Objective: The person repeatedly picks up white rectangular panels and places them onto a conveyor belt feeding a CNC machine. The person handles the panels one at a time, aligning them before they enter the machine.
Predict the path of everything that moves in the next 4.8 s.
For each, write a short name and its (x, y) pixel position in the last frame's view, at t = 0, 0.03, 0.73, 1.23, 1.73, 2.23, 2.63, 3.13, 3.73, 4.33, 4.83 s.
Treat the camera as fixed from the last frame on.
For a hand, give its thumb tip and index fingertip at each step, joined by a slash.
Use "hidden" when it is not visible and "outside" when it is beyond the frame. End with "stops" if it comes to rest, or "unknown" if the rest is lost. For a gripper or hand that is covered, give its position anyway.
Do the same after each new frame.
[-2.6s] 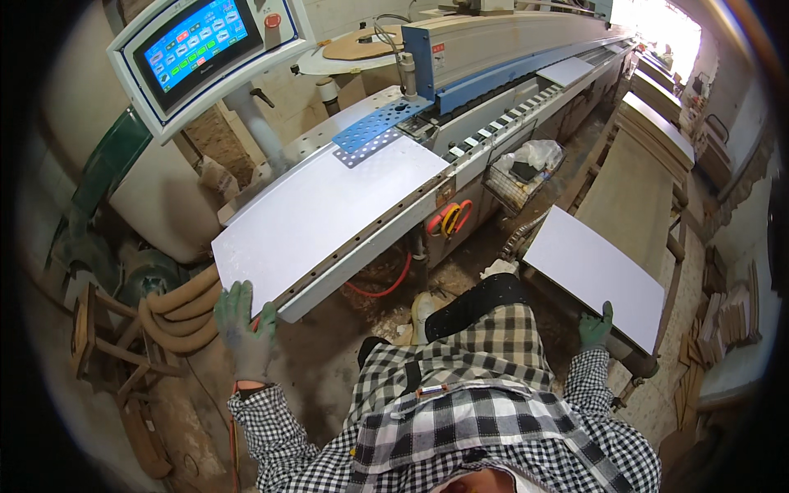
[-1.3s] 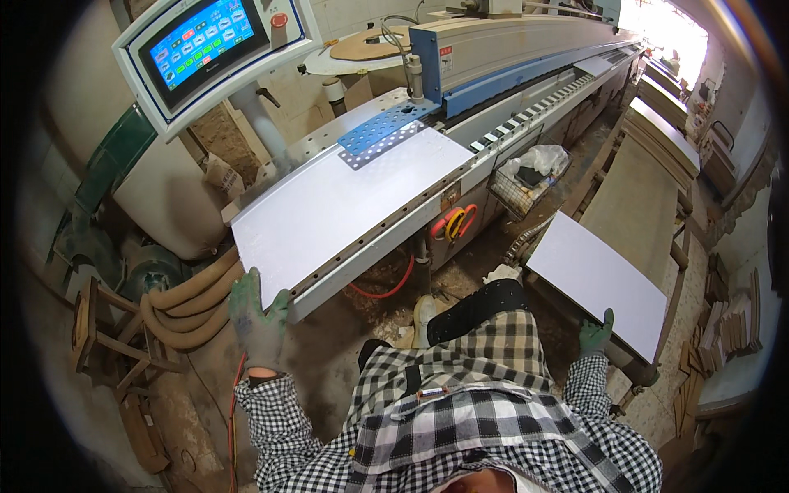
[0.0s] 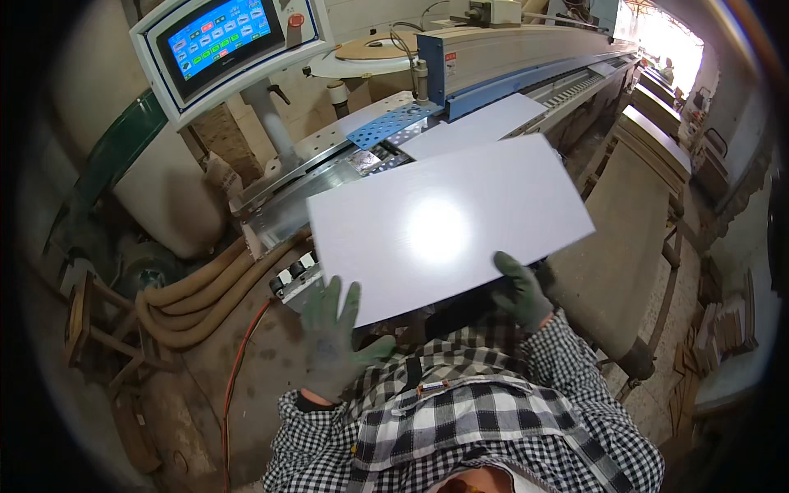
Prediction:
white rectangular panel: (446, 226) (433, 223) (342, 206) (459, 174) (461, 160) (459, 149) (458, 147) (439, 147) (434, 149) (449, 137) (462, 134)
left hand: (390, 339)/(354, 284) (384, 341)/(346, 289) (286, 297)/(253, 271) (242, 307)/(225, 279) (211, 340)/(200, 284) (223, 330)/(209, 289) (235, 314)/(214, 284) (234, 325)/(220, 294) (233, 324)/(219, 296) (278, 295)/(258, 268) (340, 267)/(320, 222)
right hand: (499, 295)/(503, 260) (485, 293)/(485, 256) (488, 231)/(465, 234) (518, 316)/(514, 321) (508, 310)/(507, 316) (498, 307)/(498, 315) (488, 296)/(490, 305) (478, 291)/(482, 299) stops

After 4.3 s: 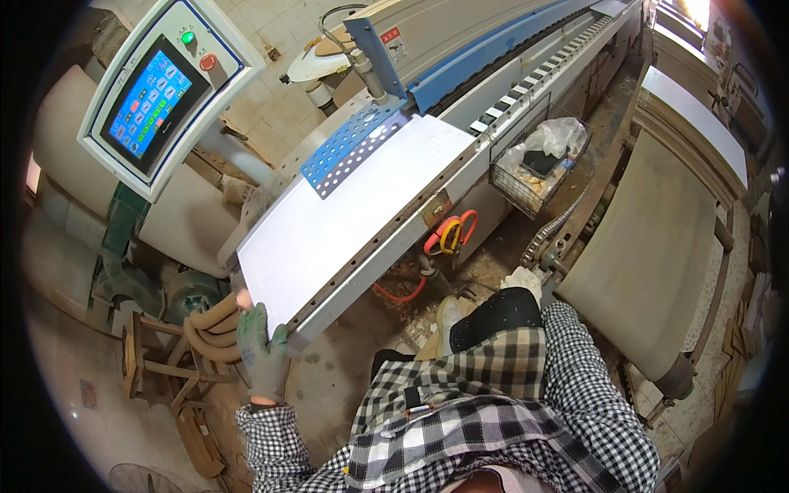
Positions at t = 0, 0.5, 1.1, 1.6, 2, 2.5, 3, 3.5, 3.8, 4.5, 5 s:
white rectangular panel: (348, 212) (400, 171) (593, 37) stops
white rectangular panel: (700, 118) (700, 118) (700, 118) (700, 118) (700, 118) (700, 118) (700, 118) (700, 118) (700, 118) (656, 283) (664, 259)
left hand: (281, 330)/(262, 308) (325, 303)/(299, 266) (306, 310)/(290, 287) (302, 307)/(289, 287) (296, 308)/(284, 286) (292, 304)/(280, 283) (291, 304)/(279, 281) (293, 307)/(282, 284) (304, 301)/(293, 279) (328, 282)/(311, 258) (329, 280)/(311, 256)
right hand: (503, 281)/(510, 286) (504, 279)/(509, 285) (504, 279)/(507, 285) (498, 278)/(500, 285) (495, 279)/(496, 285) (503, 278)/(504, 284) (501, 281)/(505, 284) (499, 282)/(506, 278) (550, 308)/(552, 302) (616, 306)/(648, 289) (666, 311)/(664, 295)

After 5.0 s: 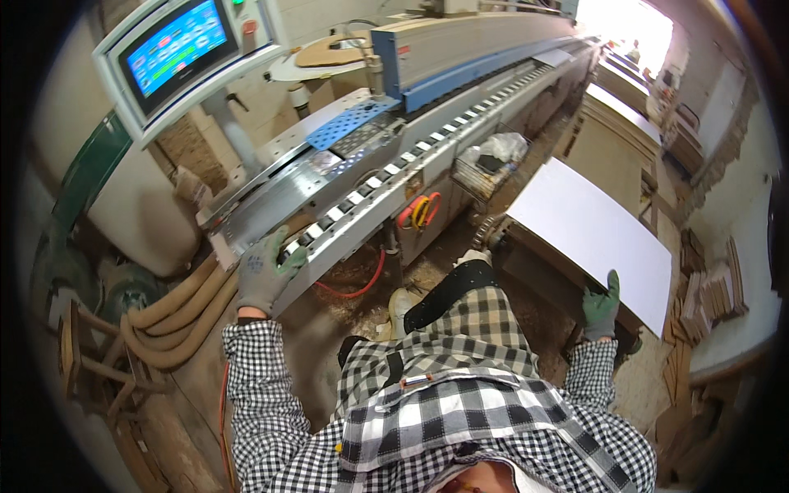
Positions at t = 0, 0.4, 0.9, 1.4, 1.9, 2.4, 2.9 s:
white rectangular panel: (598, 237) (501, 216) (320, 219) (315, 201) (360, 169) (406, 139) (406, 139)
white rectangular panel: hidden (585, 233) (585, 233) (585, 233) (585, 233) (603, 226) (593, 230)
left hand: (301, 252)/(281, 228) (353, 300)/(316, 247) (273, 318)/(246, 299) (270, 283)/(234, 274) (308, 253)/(274, 232) (301, 257)/(275, 234) (300, 260)/(274, 237)
right hand: (608, 276)/(603, 267) (534, 283)/(540, 252) (375, 247)/(359, 222) (474, 262)/(458, 262) (472, 262)/(458, 260) (567, 245)/(595, 233) (565, 273)/(556, 266)

